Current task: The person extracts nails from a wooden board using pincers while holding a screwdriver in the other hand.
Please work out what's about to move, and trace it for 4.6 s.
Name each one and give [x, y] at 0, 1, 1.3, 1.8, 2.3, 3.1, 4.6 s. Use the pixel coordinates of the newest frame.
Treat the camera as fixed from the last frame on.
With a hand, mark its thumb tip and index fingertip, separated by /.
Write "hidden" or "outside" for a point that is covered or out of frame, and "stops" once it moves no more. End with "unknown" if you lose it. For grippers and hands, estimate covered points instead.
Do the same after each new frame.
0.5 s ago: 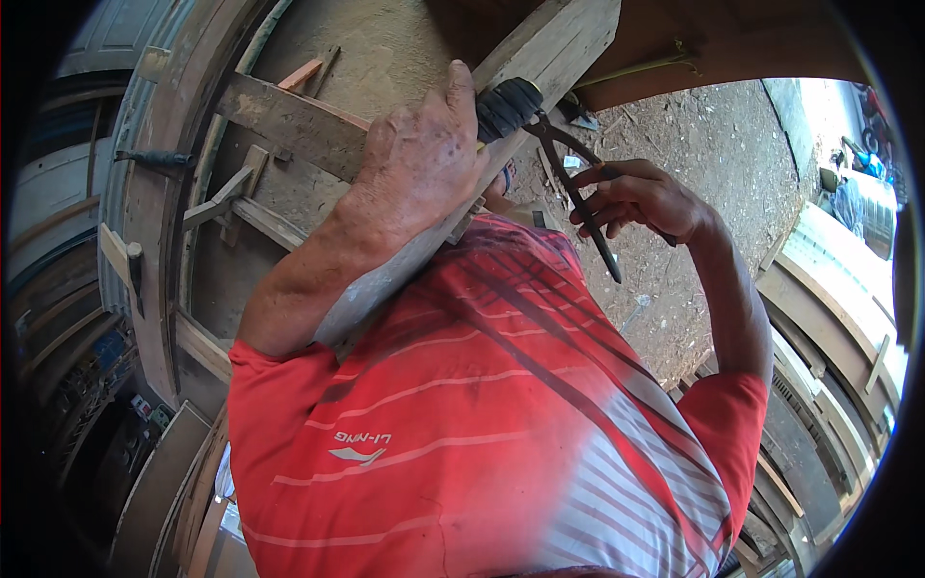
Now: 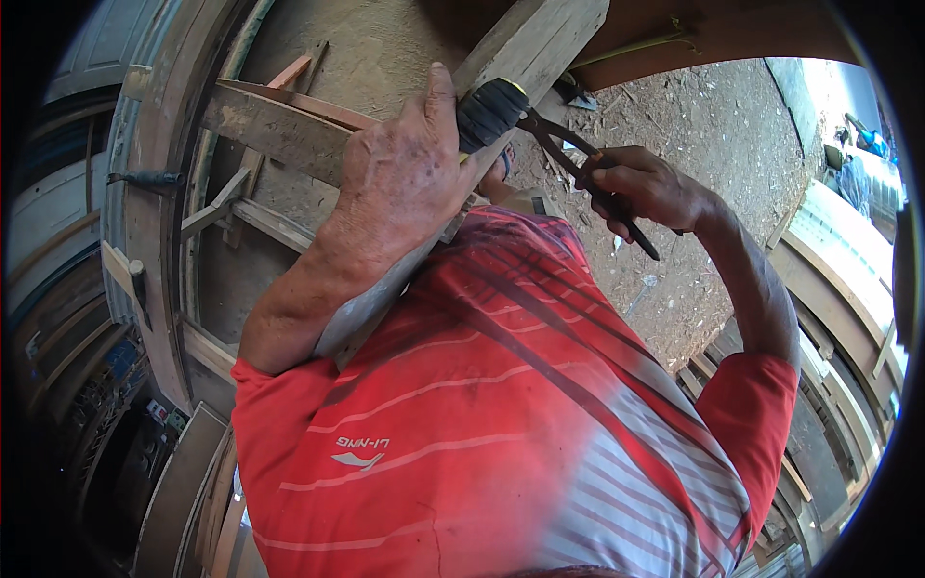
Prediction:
dark metal pincers: [578, 166] [565, 179] [555, 168] [558, 169] [570, 167] [574, 164] [542, 144]
black and yellow screwdriver: [484, 118] [487, 124] [458, 107] [468, 110] [474, 112] [482, 117] [293, 133]
wide weathered gray wooden board: [460, 185] [453, 191] [450, 184] [450, 185] [451, 191] [448, 197] [386, 199]
left hand: [466, 156]/[434, 70] [465, 161]/[447, 75] [437, 143]/[418, 69] [445, 146]/[427, 64] [449, 149]/[432, 67] [455, 155]/[435, 69] [316, 145]/[298, 136]
right hand: [600, 173]/[595, 192] [583, 196]/[580, 202] [571, 195]/[567, 211] [585, 190]/[565, 185] [595, 174]/[580, 174] [589, 179]/[597, 180] [548, 183]/[550, 191]

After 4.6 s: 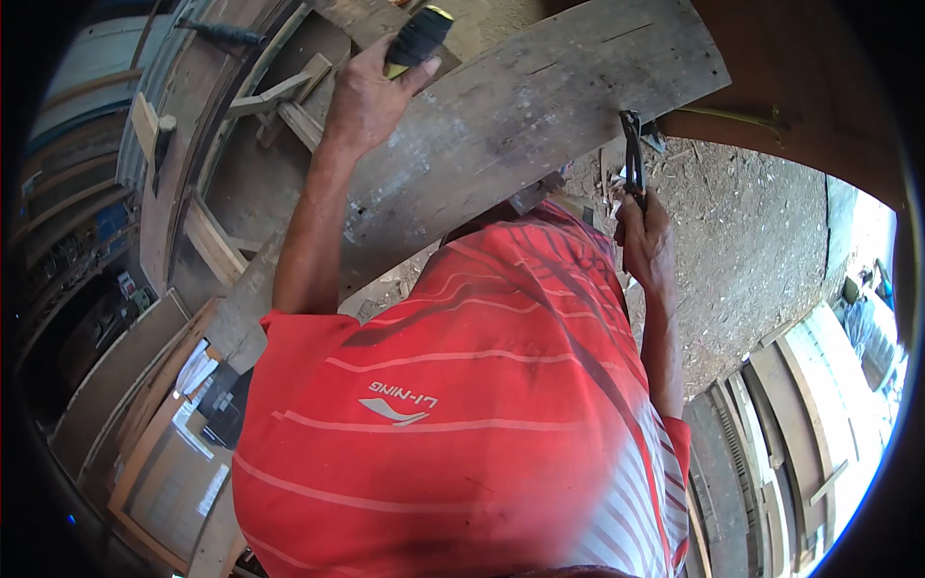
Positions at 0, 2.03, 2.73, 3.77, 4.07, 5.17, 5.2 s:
dark metal pincers: [634, 162] [548, 186] [536, 200] [521, 218] [512, 200] [382, 196] [375, 193]
black and yellow screwdriver: [413, 43] [301, 183] [305, 183] [211, 79] [219, 56] stops
wide weathered gray wooden board: [470, 149] [391, 193] [410, 197] [412, 170] stops
left hand: [434, 65]/[415, 49] [313, 186]/[303, 193] [316, 189]/[305, 196] [219, 91]/[205, 82] [220, 67]/[208, 57] [177, 155]/[166, 134] [177, 156]/[166, 134]
right hand: [627, 199]/[623, 206] [527, 199]/[542, 203] [514, 207]/[528, 221] [494, 229]/[511, 236] [485, 219]/[507, 225] [394, 232]/[397, 191] [388, 230]/[390, 189]

